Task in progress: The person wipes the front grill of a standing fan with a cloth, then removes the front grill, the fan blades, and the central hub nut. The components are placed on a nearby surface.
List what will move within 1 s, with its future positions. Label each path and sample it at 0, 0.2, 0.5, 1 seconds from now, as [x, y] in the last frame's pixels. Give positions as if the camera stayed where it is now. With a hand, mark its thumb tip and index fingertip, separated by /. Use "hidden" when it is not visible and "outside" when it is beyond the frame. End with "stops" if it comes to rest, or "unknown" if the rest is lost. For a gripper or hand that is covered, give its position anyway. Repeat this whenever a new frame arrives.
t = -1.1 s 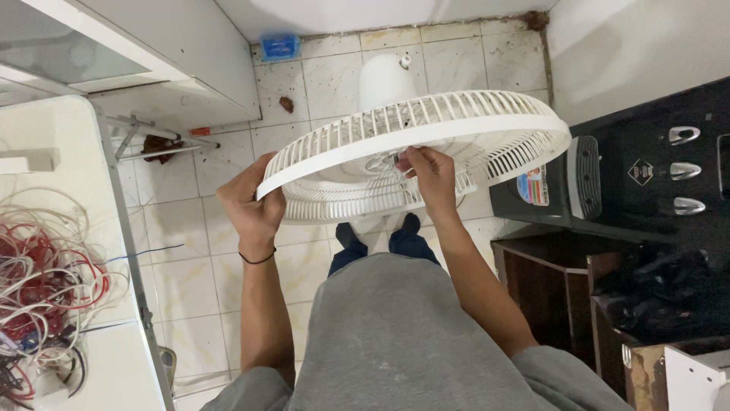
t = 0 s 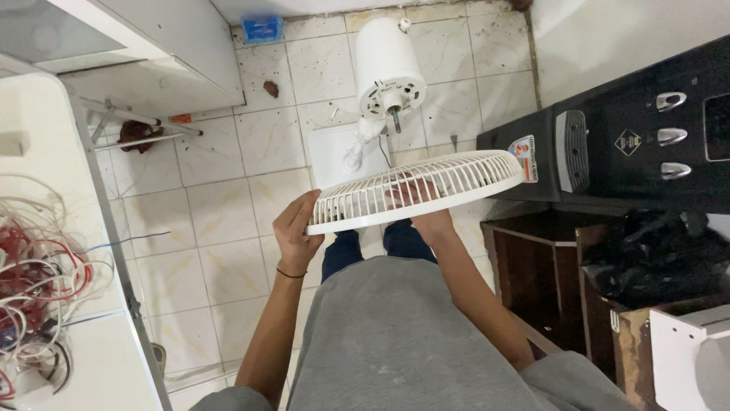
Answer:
white round fan grill: [416, 191] [423, 202] [420, 220] [431, 232]
left hand: [322, 212]/[317, 191] [346, 226]/[345, 204] [384, 252]/[378, 228] [366, 244]/[363, 240]
right hand: [430, 180]/[405, 177] [447, 210]/[422, 190] [451, 201]/[439, 195] [441, 275]/[434, 245]

